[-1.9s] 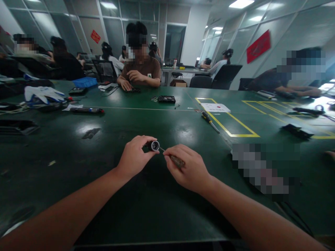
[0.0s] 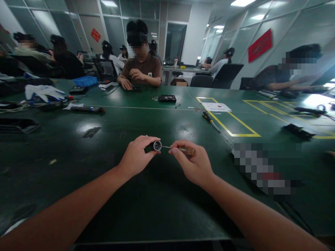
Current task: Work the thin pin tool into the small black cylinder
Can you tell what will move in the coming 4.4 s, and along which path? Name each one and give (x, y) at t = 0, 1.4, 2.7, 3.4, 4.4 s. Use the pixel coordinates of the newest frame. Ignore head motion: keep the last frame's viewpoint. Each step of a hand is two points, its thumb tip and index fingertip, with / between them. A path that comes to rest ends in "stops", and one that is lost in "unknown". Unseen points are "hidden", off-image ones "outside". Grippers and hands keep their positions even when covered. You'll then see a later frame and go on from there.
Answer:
thin pin tool with amber handle: (179, 149) (178, 144) (176, 145) stops
right hand: (173, 149)/(171, 150) (176, 142)/(174, 143) (175, 146)/(172, 143) (177, 138)/(174, 139) (173, 146)/(170, 143)

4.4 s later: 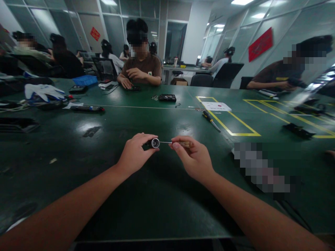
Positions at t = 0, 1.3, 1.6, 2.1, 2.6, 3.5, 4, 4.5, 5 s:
thin pin tool with amber handle: (176, 143) (176, 141) (177, 142) (176, 144) (173, 142) (173, 154) (176, 145) (176, 144) (174, 140)
right hand: (174, 145)/(170, 141) (177, 138)/(175, 138) (175, 142)/(172, 140) (174, 144)/(172, 143) (177, 136)/(175, 138) (167, 156)/(162, 153) (173, 146)/(170, 144) (173, 144)/(170, 142) (180, 135)/(178, 137)

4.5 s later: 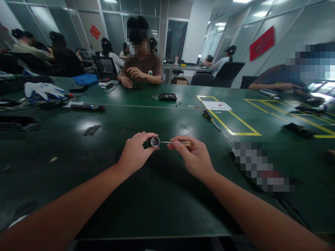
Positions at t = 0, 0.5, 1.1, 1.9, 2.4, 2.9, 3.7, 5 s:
right hand: (174, 143)/(170, 141) (181, 134)/(179, 136) (172, 149)/(167, 147) (173, 147)/(169, 146) (172, 149)/(167, 147) (175, 141)/(172, 140) (175, 140)/(172, 139) (175, 143)/(171, 141)

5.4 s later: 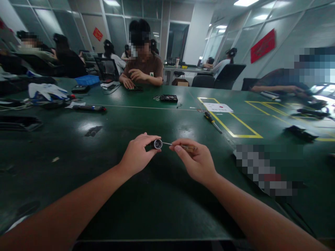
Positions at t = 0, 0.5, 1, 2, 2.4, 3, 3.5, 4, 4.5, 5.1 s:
right hand: (176, 147)/(172, 146) (174, 150)/(169, 148) (173, 148)/(169, 148) (171, 152)/(165, 150) (173, 145)/(170, 144) (174, 146)/(171, 146) (174, 145)/(171, 146) (172, 148)/(168, 147) (171, 148)/(169, 146) (174, 142)/(174, 139)

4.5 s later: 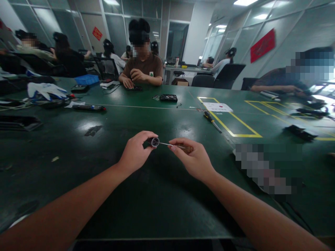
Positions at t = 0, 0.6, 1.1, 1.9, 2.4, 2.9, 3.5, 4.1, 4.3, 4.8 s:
right hand: (171, 147)/(168, 145) (173, 141)/(173, 138) (175, 141)/(177, 140) (172, 146)/(172, 143) (172, 146)/(171, 145) (176, 139)/(174, 141) (172, 145)/(171, 144) stops

